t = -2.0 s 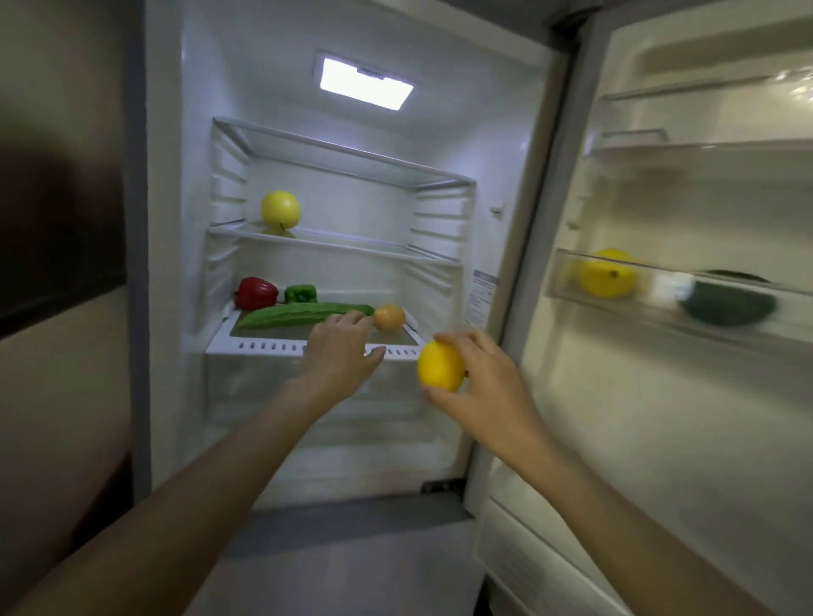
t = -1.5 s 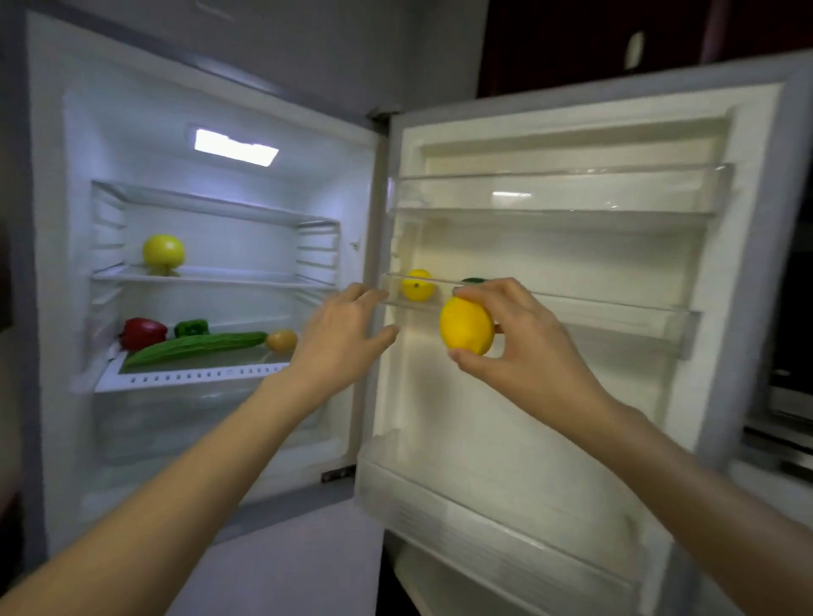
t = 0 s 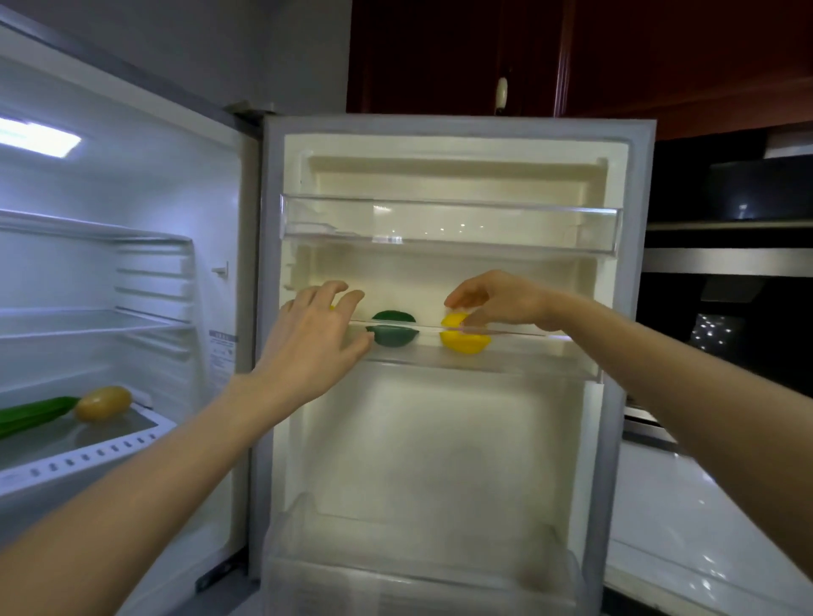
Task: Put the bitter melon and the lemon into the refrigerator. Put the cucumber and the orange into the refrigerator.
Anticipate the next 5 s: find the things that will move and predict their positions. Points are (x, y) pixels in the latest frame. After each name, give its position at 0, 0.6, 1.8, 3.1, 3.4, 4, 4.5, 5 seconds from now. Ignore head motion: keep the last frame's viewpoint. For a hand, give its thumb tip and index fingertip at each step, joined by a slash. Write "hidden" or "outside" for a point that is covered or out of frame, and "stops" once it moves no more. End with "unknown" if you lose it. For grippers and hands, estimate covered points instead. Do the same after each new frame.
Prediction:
left hand: (368, 330)/(358, 289) (437, 305)/(424, 263) unknown
right hand: (460, 329)/(446, 307) (593, 277)/(564, 263) unknown

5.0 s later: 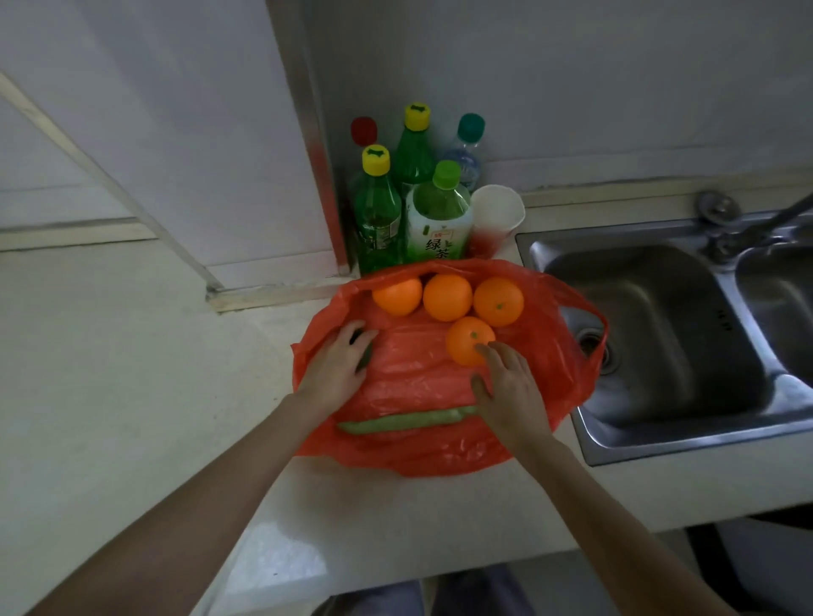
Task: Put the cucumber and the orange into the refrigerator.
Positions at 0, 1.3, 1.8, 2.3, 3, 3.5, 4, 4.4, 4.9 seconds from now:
dark green lime: (361, 347) (385, 420) (257, 462) outside hidden hidden hidden hidden hidden
orange: (470, 342) (483, 346) (421, 287) outside hidden hidden hidden hidden hidden
left hand: (364, 368)/(375, 325) (408, 434)/(377, 391) (304, 476)/(231, 432) unknown
right hand: (475, 376)/(479, 343) (486, 374)/(484, 318) (427, 335)/(406, 238) outside unknown

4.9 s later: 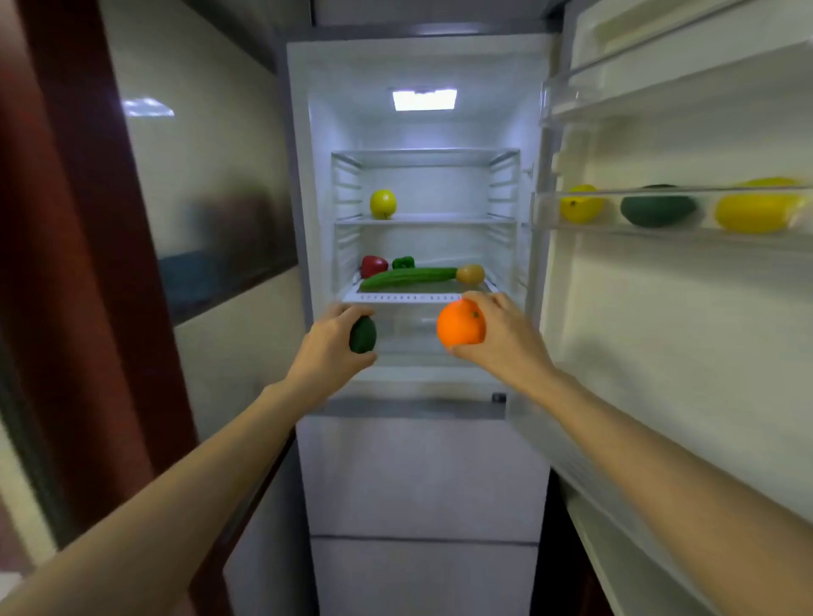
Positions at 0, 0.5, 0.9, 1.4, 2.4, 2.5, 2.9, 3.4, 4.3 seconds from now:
dark green lime: (361, 334) (367, 256) (369, 228) (368, 201) (370, 198) (370, 198) (378, 205) (411, 246) (486, 267)
orange: (461, 325) (420, 237) (415, 200) (412, 195) (406, 205) stops
left hand: (375, 354)/(372, 310) (380, 267)/(374, 234) (377, 236)/(373, 207) (376, 209)/(372, 182) (381, 204)/(376, 180) (381, 205)/(375, 181) (388, 211)/(383, 186) (420, 252)/(415, 225) (499, 286)/(503, 235)
right hand: (450, 346)/(463, 293) (411, 249)/(423, 215) (408, 214)/(422, 181) (410, 205)/(413, 181) (402, 205)/(405, 187) (403, 201)/(406, 184) (416, 199)/(421, 192) (457, 221)/(459, 210) (525, 276)/(541, 241)

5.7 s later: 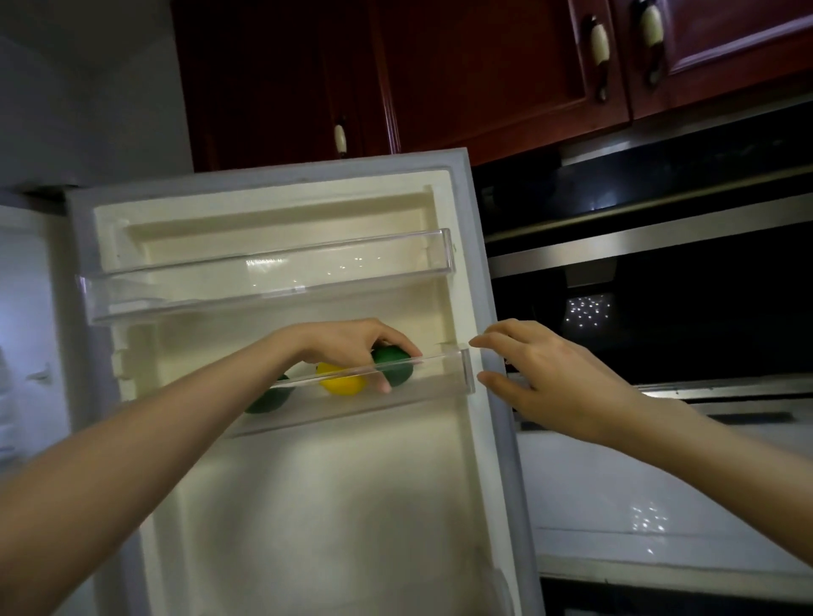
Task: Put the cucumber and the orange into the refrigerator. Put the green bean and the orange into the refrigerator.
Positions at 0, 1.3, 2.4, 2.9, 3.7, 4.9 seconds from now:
left hand: (390, 389)/(423, 361) (706, 467)/(637, 406) outside unknown
right hand: (473, 368)/(462, 327) outside unknown

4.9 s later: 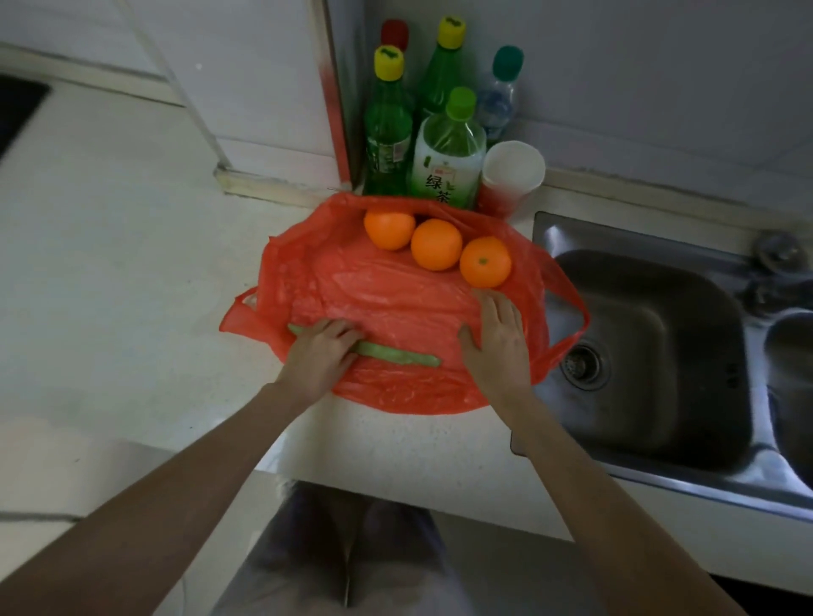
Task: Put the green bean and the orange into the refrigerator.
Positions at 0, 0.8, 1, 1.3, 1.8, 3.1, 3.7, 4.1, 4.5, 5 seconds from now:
orange: (485, 262) (483, 257) (479, 260) (465, 258) (176, 303) hidden hidden hidden hidden hidden
flat green bean: (368, 348) (358, 323) (352, 314) (296, 293) outside hidden hidden hidden hidden hidden
left hand: (347, 365)/(356, 345) (347, 331)/(348, 315) (337, 327)/(335, 307) (277, 313)/(272, 292) outside unknown
right hand: (465, 325)/(478, 292) (471, 277)/(493, 227) (464, 276)/(487, 231) (451, 277)/(473, 230) (167, 337)/(182, 264) unknown

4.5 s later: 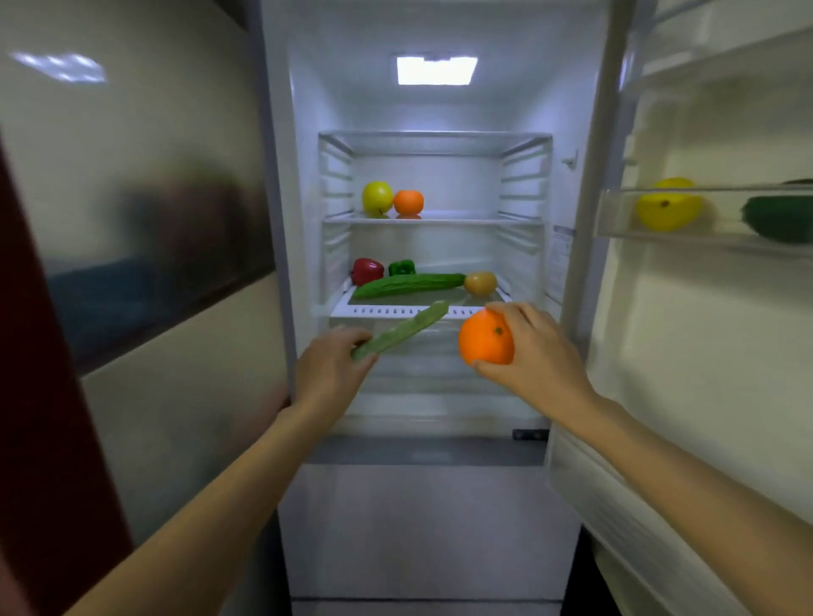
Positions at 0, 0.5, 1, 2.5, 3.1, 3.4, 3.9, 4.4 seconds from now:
orange: (486, 339) (471, 289) (463, 286) (440, 192) stops
flat green bean: (399, 333) (422, 278) (425, 290) (411, 299) stops
left hand: (376, 349)/(375, 338) (404, 286)/(406, 275) (414, 291)/(416, 290) (400, 194)/(392, 170) (393, 189)/(385, 167) (396, 191)/(387, 172) (398, 210)/(388, 189) (402, 229)/(392, 201)
right hand: (474, 361)/(486, 305) (460, 303)/(474, 263) (451, 298)/(464, 264) (432, 199)/(440, 175) (429, 203)/(442, 181) (432, 201)/(445, 178) (441, 195)/(453, 175) (466, 217)/(479, 188)

